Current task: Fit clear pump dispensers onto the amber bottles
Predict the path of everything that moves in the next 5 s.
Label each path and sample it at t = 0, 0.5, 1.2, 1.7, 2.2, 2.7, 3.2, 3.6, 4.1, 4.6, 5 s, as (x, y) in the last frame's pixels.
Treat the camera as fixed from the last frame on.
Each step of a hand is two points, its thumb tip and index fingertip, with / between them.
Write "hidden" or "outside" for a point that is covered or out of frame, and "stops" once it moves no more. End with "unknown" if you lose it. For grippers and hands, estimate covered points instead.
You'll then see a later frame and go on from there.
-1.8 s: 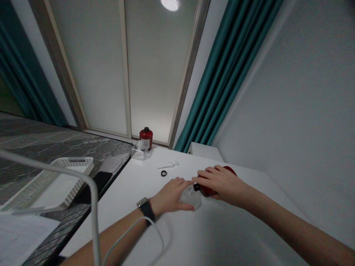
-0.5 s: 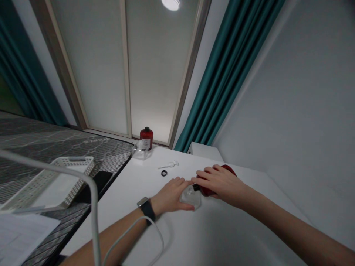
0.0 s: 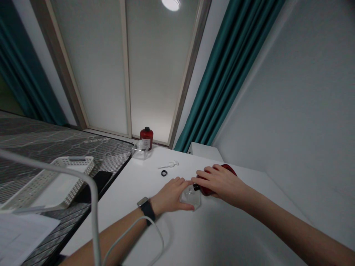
amber bottle: (215, 181) (216, 180) (209, 184) (210, 179) stops
clear square bottle: (191, 197) (191, 197) (189, 195) (187, 189) stops
black bottle cap: (164, 173) (164, 173) (164, 173) (164, 173) (164, 173) (164, 172) (165, 170) (171, 167) (179, 168) (202, 162) (209, 164)
left hand: (194, 212)/(194, 185) (194, 211)/(194, 185) (193, 208)/(193, 183) (189, 200)/(189, 177) (185, 191)/(184, 165) (162, 176)/(165, 170) (162, 173)/(165, 171) (169, 170)/(173, 167) (177, 171)/(180, 166) (197, 165)/(205, 160) (206, 167)/(212, 161)
right hand: (208, 188)/(194, 181) (206, 187)/(194, 181) (208, 194)/(198, 172) (208, 179)/(214, 163) (205, 179)/(218, 163) (205, 180)/(219, 164) (205, 180)/(218, 164) (204, 182)/(214, 166) stops

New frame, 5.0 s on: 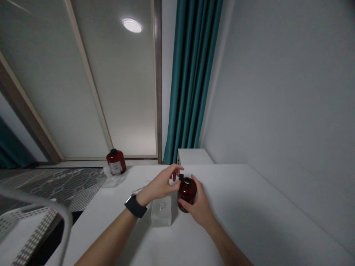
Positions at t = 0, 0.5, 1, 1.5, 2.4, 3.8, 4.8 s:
black bottle cap: (181, 177) (184, 181) (185, 181) stops
left hand: (179, 181)/(185, 172) (183, 184)/(188, 180) (183, 184)/(192, 181) (177, 174)/(179, 174) (186, 184)/(191, 180) (186, 182)/(192, 175) (161, 221)/(161, 193)

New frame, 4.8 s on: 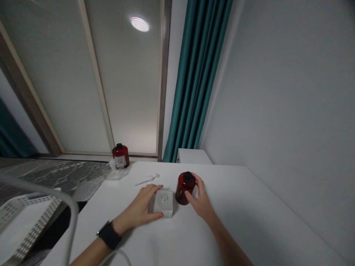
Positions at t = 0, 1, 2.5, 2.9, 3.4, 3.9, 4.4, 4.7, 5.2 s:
amber bottle: (185, 188) (183, 183) (182, 165) stops
black bottle cap: (188, 176) (186, 170) (184, 154) stops
clear pump dispenser with tube: (149, 180) (149, 180) (149, 180) (149, 180) (150, 177) (150, 178) (162, 181) (168, 187) (180, 183)
left hand: (161, 213)/(163, 188) (161, 212)/(164, 190) (159, 202)/(162, 185) (143, 186)/(146, 181) (144, 185)/(144, 177) (145, 182)/(145, 181) (154, 185)/(155, 181) (160, 192)/(162, 187) (164, 206)/(163, 183)
right hand: (188, 191)/(192, 174) (186, 188)/(190, 171) (194, 174)/(192, 171) (178, 189)/(172, 189) (179, 188)/(171, 187) (180, 188)/(174, 186) (178, 185)/(177, 177) (174, 190)/(174, 183) (189, 178)/(187, 174)

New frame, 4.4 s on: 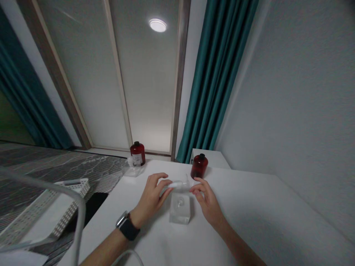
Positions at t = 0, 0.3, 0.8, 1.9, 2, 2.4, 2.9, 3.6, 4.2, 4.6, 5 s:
clear square bottle: (180, 208) (180, 208) (179, 209) (187, 212) (187, 212) (186, 207) stops
clear pump dispenser with tube: (180, 185) (185, 193) (199, 189) (189, 199) (189, 200) (188, 195) stops
left hand: (169, 187)/(171, 183) (176, 196)/(178, 191) (179, 211)/(179, 186) (186, 223)/(186, 198) (185, 223)/(186, 198) (183, 216)/(184, 195) stops
right hand: (195, 190)/(193, 180) (191, 194)/(190, 187) (208, 183)/(205, 178) (190, 197)/(185, 193) (190, 197)/(185, 193) (188, 198)/(187, 185) (185, 203)/(186, 184) (188, 204)/(189, 181) stops

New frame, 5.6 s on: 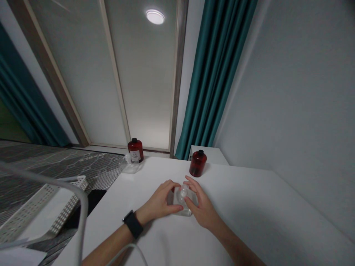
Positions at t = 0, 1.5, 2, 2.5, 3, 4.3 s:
left hand: (183, 208)/(182, 190) (180, 206)/(180, 188) (179, 205)/(180, 188) (180, 206)/(179, 189) (176, 202)/(179, 186) (182, 194)/(187, 186)
right hand: (184, 197)/(185, 178) (186, 193)/(182, 179) (187, 191)/(186, 174) (186, 191)/(189, 174) (186, 203)/(189, 174) (181, 206)/(186, 176)

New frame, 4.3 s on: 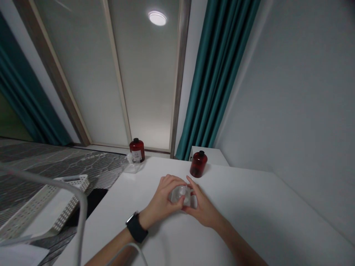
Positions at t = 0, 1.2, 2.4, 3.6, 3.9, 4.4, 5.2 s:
clear square bottle: (184, 199) (183, 184) (177, 172) stops
clear pump dispenser with tube: (183, 191) (187, 175) (178, 164) stops
amber bottle with white label: (137, 150) (137, 150) (137, 150) (137, 149) (137, 149) (142, 157) (189, 197)
clear square bottle with pump: (132, 166) (132, 166) (132, 166) (131, 167) (130, 168) (124, 165) (163, 190)
left hand: (182, 195)/(187, 187) (165, 190)/(167, 189) (158, 179)/(159, 182) (133, 172)/(128, 161) (132, 172)/(128, 162) (124, 169)/(116, 160) (161, 197)/(164, 182)
right hand: (181, 207)/(186, 177) (187, 188)/(189, 170) (182, 179)/(177, 177) (133, 150)/(139, 141) (133, 150)/(139, 142) (138, 155)/(145, 145) (189, 197)/(194, 179)

